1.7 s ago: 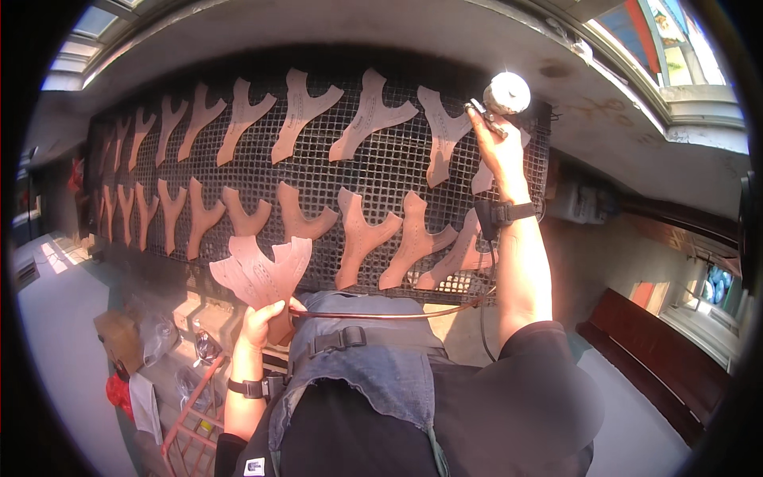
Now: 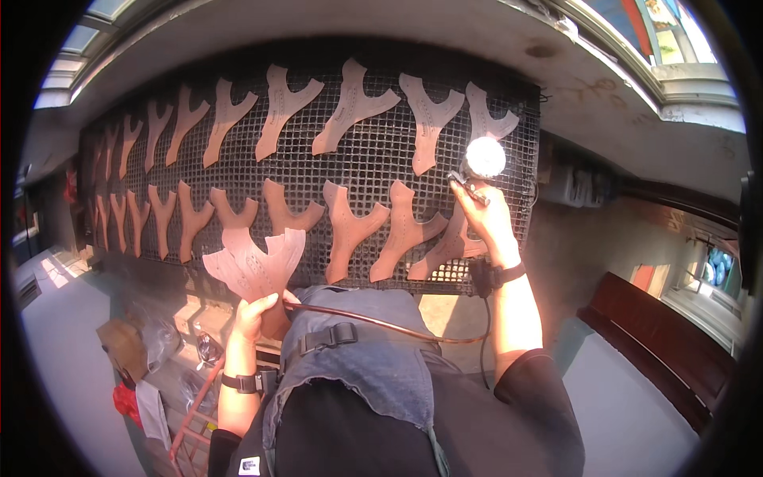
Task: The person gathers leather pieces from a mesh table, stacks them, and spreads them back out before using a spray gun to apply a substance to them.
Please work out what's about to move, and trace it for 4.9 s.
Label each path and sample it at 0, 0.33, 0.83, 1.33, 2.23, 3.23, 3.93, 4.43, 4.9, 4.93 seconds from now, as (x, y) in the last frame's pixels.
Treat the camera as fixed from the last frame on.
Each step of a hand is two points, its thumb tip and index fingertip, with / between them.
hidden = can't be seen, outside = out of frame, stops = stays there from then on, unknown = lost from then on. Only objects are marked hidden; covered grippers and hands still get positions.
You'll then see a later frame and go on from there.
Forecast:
spray gun with metal cup: (479, 167) (501, 105) (524, 104) (437, 191) (412, 89) (374, 108) (372, 143) (461, 97) (382, 131) (373, 139)
fanned bunch of leather pieces: (258, 267) (255, 272) (244, 274) (188, 274) (185, 249) (184, 258) (182, 252) (183, 255) (169, 259) (167, 259)
reddish-brown air hose: (387, 326) (392, 310) (375, 310) (285, 331) (290, 302) (286, 310) (283, 315) (294, 300) (261, 318) (258, 319)
left hand: (274, 296)/(288, 294) (274, 301)/(289, 300) (260, 302)/(275, 301) (200, 299)/(214, 300) (194, 275)/(210, 276) (194, 282)/(209, 284) (192, 279)/(206, 278) (193, 281)/(208, 283) (177, 284)/(191, 283) (175, 284)/(189, 283)
right hand: (455, 187)/(463, 196) (476, 116)/(481, 124) (492, 108)/(498, 111) (402, 199)/(407, 200) (378, 108)/(391, 111) (344, 131)/(355, 133) (344, 163)/(360, 174) (423, 104)/(433, 101) (348, 149)/(364, 153) (339, 156)/(355, 162)

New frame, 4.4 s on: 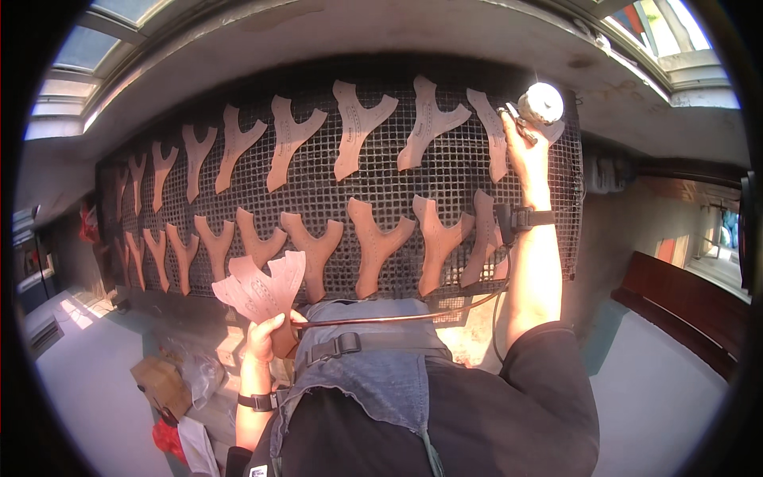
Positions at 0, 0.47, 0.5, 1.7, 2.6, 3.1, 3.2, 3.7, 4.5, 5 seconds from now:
spray gun with metal cup: (534, 112) (475, 146) (469, 154) (419, 90) (379, 147) (392, 163) (394, 138) (444, 81) (340, 196) (313, 99)
fanned bunch of leather pieces: (262, 290) (241, 296) (237, 296) (208, 284) (208, 287) (207, 286) (207, 285) (207, 288) (172, 296) (167, 287)
reddish-brown air hose: (397, 317) (362, 342) (357, 343) (324, 319) (317, 332) (320, 337) (320, 334) (325, 316) (255, 341) (254, 319)
left hand: (280, 316)/(294, 315) (256, 322)/(270, 318) (252, 322)/(266, 318) (222, 309)/(237, 305) (221, 309)/(239, 309) (221, 310)/(235, 306) (221, 310)/(235, 307) (221, 313)/(234, 310) (180, 315)/(194, 317) (177, 308)/(191, 308)
right hand: (504, 119)/(507, 115) (447, 164)/(454, 167) (438, 172)/(447, 176) (391, 108)/(402, 112) (354, 174)/(367, 180) (369, 185)/(382, 192) (370, 162)/(385, 171) (409, 93)/(424, 94) (312, 211)/(326, 204) (286, 122)/(308, 124)

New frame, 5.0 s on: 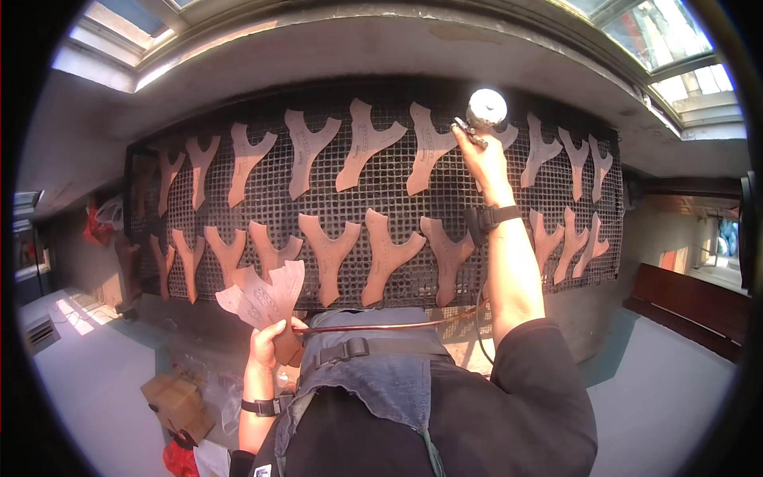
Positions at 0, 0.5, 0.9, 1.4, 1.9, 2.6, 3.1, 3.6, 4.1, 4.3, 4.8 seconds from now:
spray gun with metal cup: (480, 117) (494, 108) (453, 102) (452, 197) (479, 143) (495, 129) (450, 164) (412, 115) (424, 89) (391, 83) (369, 175)
fanned bunch of leather pieces: (265, 298) (268, 300) (270, 306) (269, 298) (270, 296) (259, 301) (215, 307) (218, 288) stops
reddish-brown air hose: (393, 327) (408, 316) (404, 322) (395, 341) (399, 335) (386, 330) (329, 345) (333, 330) (340, 314) (337, 318) (322, 339)
left hand: (282, 323)/(297, 322) (288, 325)/(303, 326) (292, 330)/(306, 327) (287, 321)/(301, 320) (289, 322)/(303, 321) (276, 325)/(292, 327) (227, 327)/(241, 324) (230, 310)/(245, 309) stops
right hand: (457, 131)/(464, 137) (468, 117)/(473, 120) (433, 122)/(439, 127) (433, 218)/(442, 223) (459, 161)/(466, 165) (469, 140)/(474, 144) (416, 175)/(423, 177) (385, 133)/(398, 141) (396, 100)/(406, 104) (368, 102)/(378, 105) (348, 197)/(362, 202)

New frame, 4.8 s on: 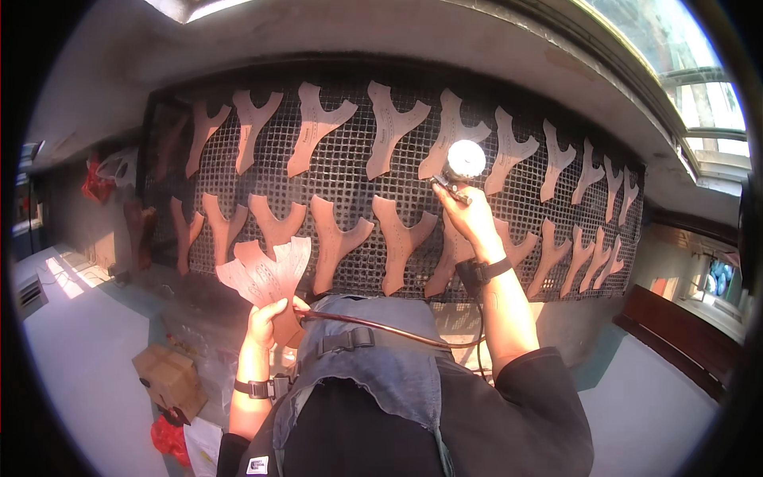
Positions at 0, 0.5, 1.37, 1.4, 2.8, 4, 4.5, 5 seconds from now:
spray gun with metal cup: (460, 171) (477, 172) (515, 151) (508, 154) (454, 76) (423, 166) (480, 102) (407, 170)
fanned bunch of leather pieces: (267, 275) (268, 273) (252, 278) (248, 280) (223, 273) (221, 271) (221, 276) (213, 274)
reddish-brown air hose: (391, 332) (394, 332) (375, 333) (370, 336) (352, 300) (339, 330) (348, 311) (323, 328)
left hand: (283, 302)/(297, 298) (284, 300)/(298, 298) (265, 306)/(279, 306) (261, 306)/(275, 306) (238, 297)/(253, 297) (236, 294)/(252, 296) (236, 299)/(250, 301) (226, 298)/(240, 298)
right hand: (438, 189)/(445, 195) (456, 189)/(465, 196) (487, 158)/(490, 165) (481, 163)/(484, 169) (423, 86)/(430, 89) (399, 184)/(413, 193) (450, 110)/(458, 114) (383, 190)/(396, 197)

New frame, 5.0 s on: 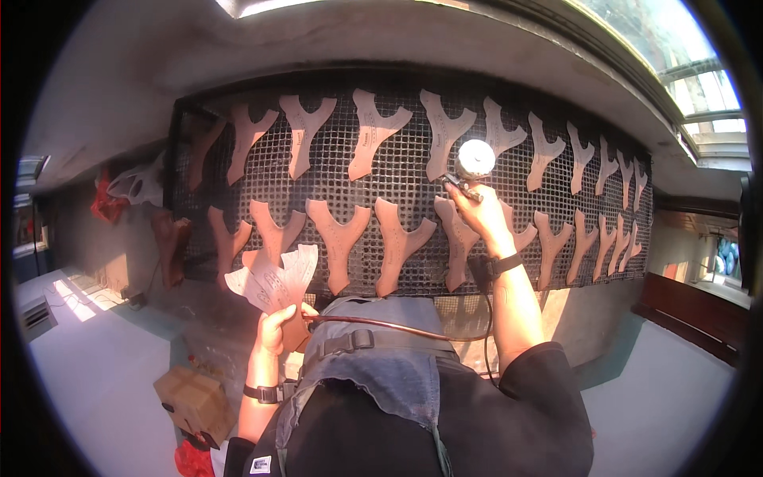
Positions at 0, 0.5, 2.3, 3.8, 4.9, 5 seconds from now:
spray gun with metal cup: (470, 169) (447, 204) (398, 148) (449, 130) (340, 92) (350, 83)
fanned bunch of leather pieces: (274, 283) (223, 290) (224, 272) (212, 279) (187, 281) (188, 280)
reddish-brown air hose: (399, 327) (334, 342) (338, 322) (319, 325) (287, 311) (289, 304)
left hand: (291, 306)/(305, 306) (238, 314)/(251, 310) (238, 294)/(251, 296) (224, 300)/(237, 300) (199, 301)/(212, 303) (199, 301)/(212, 302)
right hand: (451, 188)/(458, 195) (416, 215)/(424, 217) (376, 174)/(383, 178) (415, 140)/(425, 141) (317, 115)/(333, 119) (328, 105)/(344, 109)

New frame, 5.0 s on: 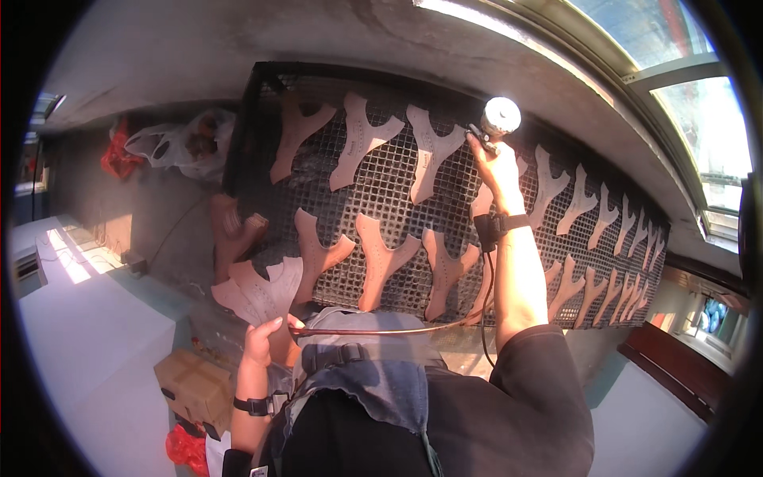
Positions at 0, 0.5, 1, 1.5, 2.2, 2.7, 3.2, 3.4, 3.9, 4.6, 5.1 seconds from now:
spray gun with metal cup: (495, 124) (459, 98) (454, 200) (476, 163) (512, 144) (427, 215) (424, 104) (414, 106) (421, 82) (375, 165) (393, 185)
fanned bunch of leather pieces: (262, 293) (260, 300) (258, 286) (258, 285) (248, 297) (208, 298) (206, 287) (207, 282) (207, 285) (206, 282) (206, 277)
reddish-brown air hose: (393, 333) (390, 331) (382, 343) (383, 342) (374, 339) (307, 356) (321, 331) (325, 330) (330, 316) (313, 335) (313, 337)
left hand: (278, 320)/(293, 322) (280, 326)/(294, 326) (273, 314)/(291, 318) (272, 313)/(291, 317) (263, 323)/(280, 325) (221, 325)/(239, 326) (219, 312)/(237, 314) (220, 309)/(238, 311) (219, 310)/(237, 311) (217, 306)/(235, 308) (217, 303)/(234, 305)
right hand: (470, 139)/(477, 145) (433, 116)/(438, 120) (432, 222)/(444, 229) (450, 182)/(458, 190) (482, 151)/(486, 154) (396, 230)/(399, 231) (391, 120)/(401, 117) (390, 131)/(397, 126) (389, 96)/(399, 99) (350, 192)/(367, 199) (368, 212)/(381, 212)

